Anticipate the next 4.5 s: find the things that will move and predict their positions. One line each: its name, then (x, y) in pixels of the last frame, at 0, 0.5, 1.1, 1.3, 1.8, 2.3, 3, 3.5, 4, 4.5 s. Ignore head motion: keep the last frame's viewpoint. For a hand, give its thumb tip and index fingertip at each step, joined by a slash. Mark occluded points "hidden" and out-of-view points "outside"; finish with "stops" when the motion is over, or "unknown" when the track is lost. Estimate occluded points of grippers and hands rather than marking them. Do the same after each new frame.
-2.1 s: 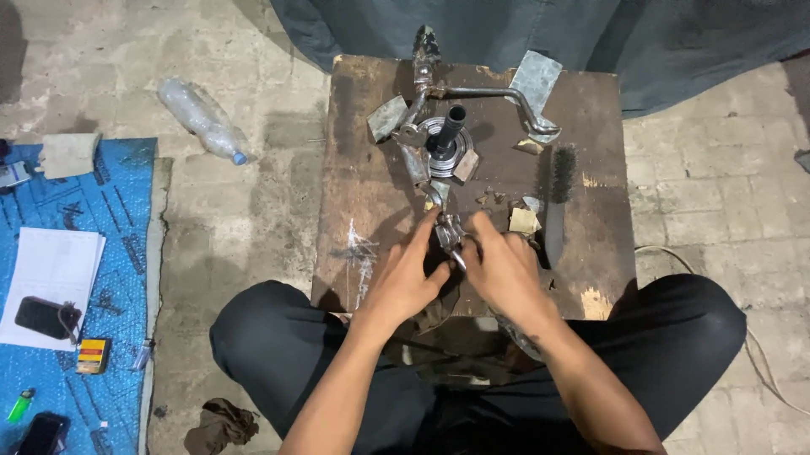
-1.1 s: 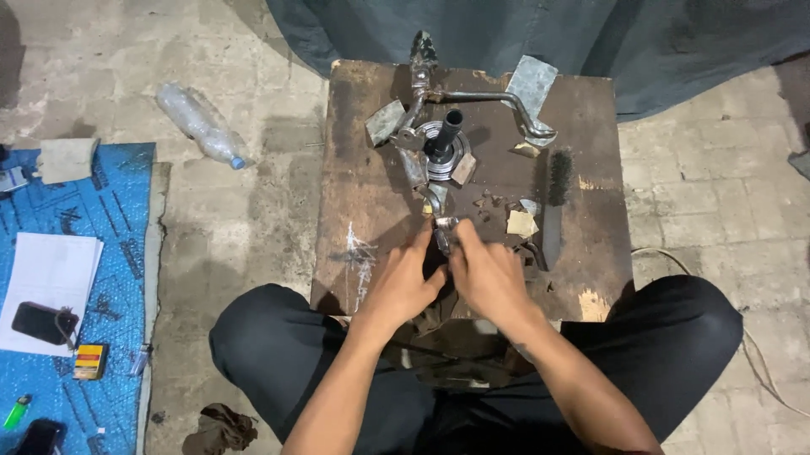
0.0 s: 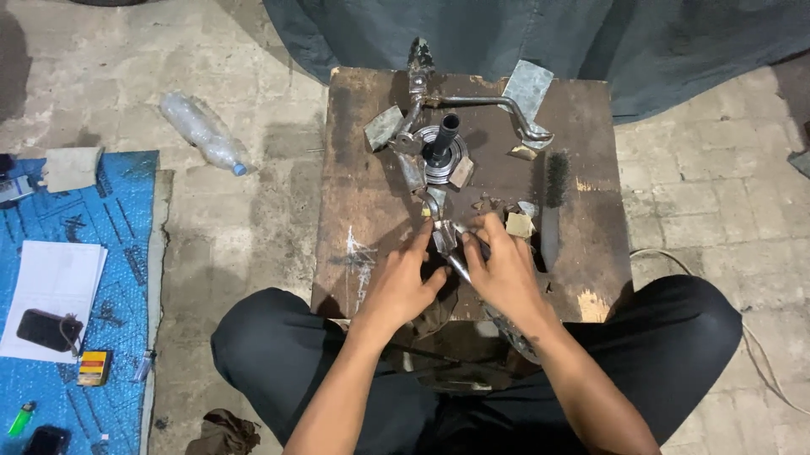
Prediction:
flat metal scraper blade: (468, 231) (459, 236) (497, 228) (505, 228) (482, 245) (457, 243) hidden hidden hidden hidden
right hand: (466, 239)/(465, 229) (458, 245)/(452, 236) (494, 227)/(486, 220) (497, 230)/(491, 220) (474, 252)/(468, 240) (465, 254)/(458, 247) (463, 267)/(462, 258) (464, 264)/(462, 251) (462, 261)/(464, 249) (463, 268)/(462, 255)

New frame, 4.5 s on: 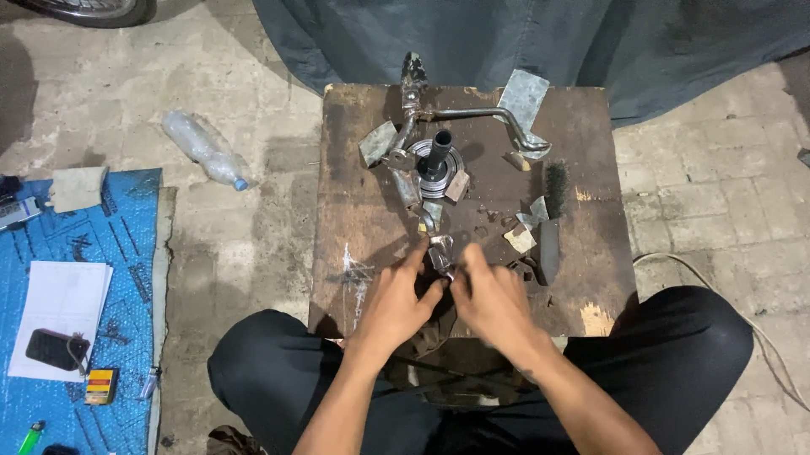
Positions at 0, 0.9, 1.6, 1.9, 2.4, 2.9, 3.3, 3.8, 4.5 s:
right hand: (459, 282)/(458, 267) (461, 274)/(459, 261) (456, 270)/(455, 262) (458, 263)/(458, 253) (462, 276)/(466, 266) (462, 270)/(461, 263) (461, 274)/(456, 262) (463, 267)/(462, 255) (461, 265)/(459, 255)

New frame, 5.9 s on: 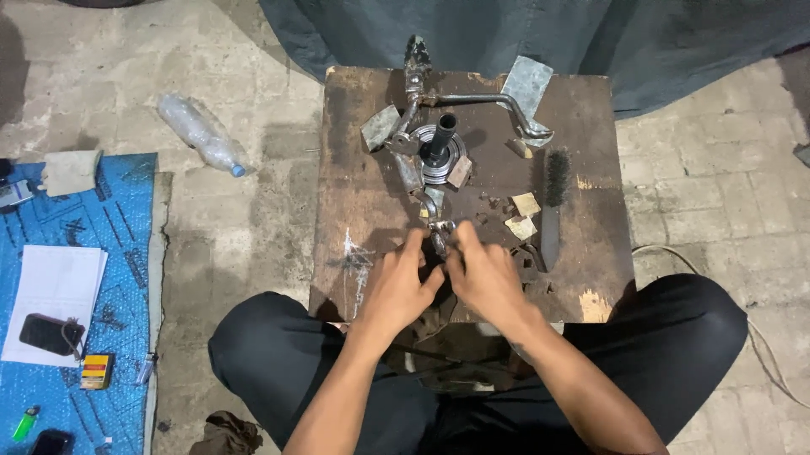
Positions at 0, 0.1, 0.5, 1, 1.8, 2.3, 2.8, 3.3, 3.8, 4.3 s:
flat metal scraper blade: (448, 239) (453, 238) (466, 240) (464, 251) (452, 245) (451, 246) (449, 244) (451, 243) (465, 243) (476, 241)
right hand: (456, 255)/(453, 245) (454, 253)/(453, 242) (463, 252)/(464, 240) (464, 262)/(470, 254) (459, 253)/(457, 249) (457, 252)/(453, 248) (454, 249)/(450, 243) (449, 248)/(449, 243) (452, 256)/(452, 233) (471, 247)/(466, 246)

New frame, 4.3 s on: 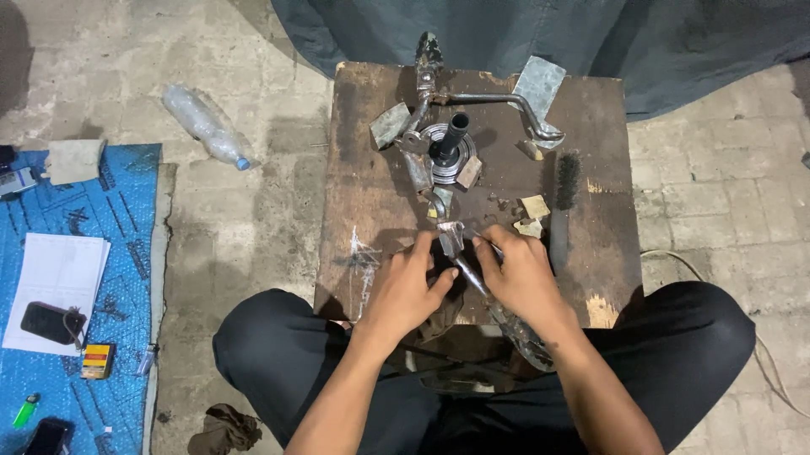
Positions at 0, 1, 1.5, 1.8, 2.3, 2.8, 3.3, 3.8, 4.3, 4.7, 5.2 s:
flat metal scraper blade: (485, 243) (461, 245) (459, 243) (457, 245) (482, 250) (464, 243) (459, 242) (459, 241) (460, 240) (462, 239) (470, 253)
left hand: (450, 274)/(436, 238) (442, 276)/(433, 238) (441, 277)/(432, 240) (440, 276)/(431, 239) (444, 276)/(434, 239) (444, 277)/(436, 236) (445, 271)/(437, 236) (450, 280)/(450, 234) (451, 277)/(446, 231) (453, 277)/(447, 233) (447, 254)/(435, 218)
right hand: (480, 248)/(475, 247) (470, 256)/(471, 250) (468, 255)/(472, 250) (466, 257)/(469, 251) (478, 258)/(485, 247) (475, 248)/(474, 248) (473, 250)/(478, 256) (473, 248)/(479, 256) (474, 247)/(479, 254) (474, 250)/(482, 254) (470, 264)/(480, 265)

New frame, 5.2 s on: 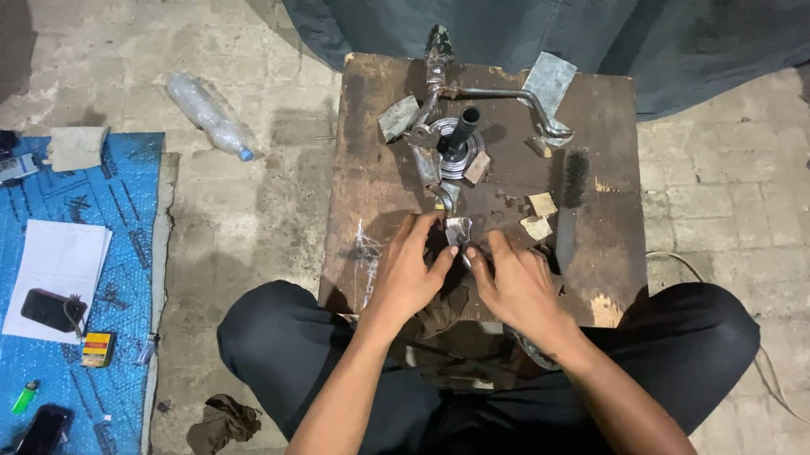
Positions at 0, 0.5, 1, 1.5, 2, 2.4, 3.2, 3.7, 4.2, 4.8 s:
flat metal scraper blade: (475, 248) (473, 249) (474, 240) (468, 234) (465, 236) (462, 239) (483, 242) (468, 241) (468, 244) (462, 235)
left hand: (452, 248)/(440, 212) (454, 252)/(441, 217) (453, 252)/(445, 220) (449, 254)/(455, 221) (447, 254)/(451, 231) (448, 256)/(455, 234) (450, 258)/(442, 206) (449, 255)/(446, 221) stops
right hand: (474, 259)/(484, 260) (475, 259)/(475, 248) (477, 253)/(479, 243) (477, 243)/(475, 240) (475, 241)/(476, 243) (473, 241)/(476, 245) (482, 244)/(475, 238) (481, 251)/(485, 260) (472, 255)/(474, 262) (465, 246)/(472, 257)

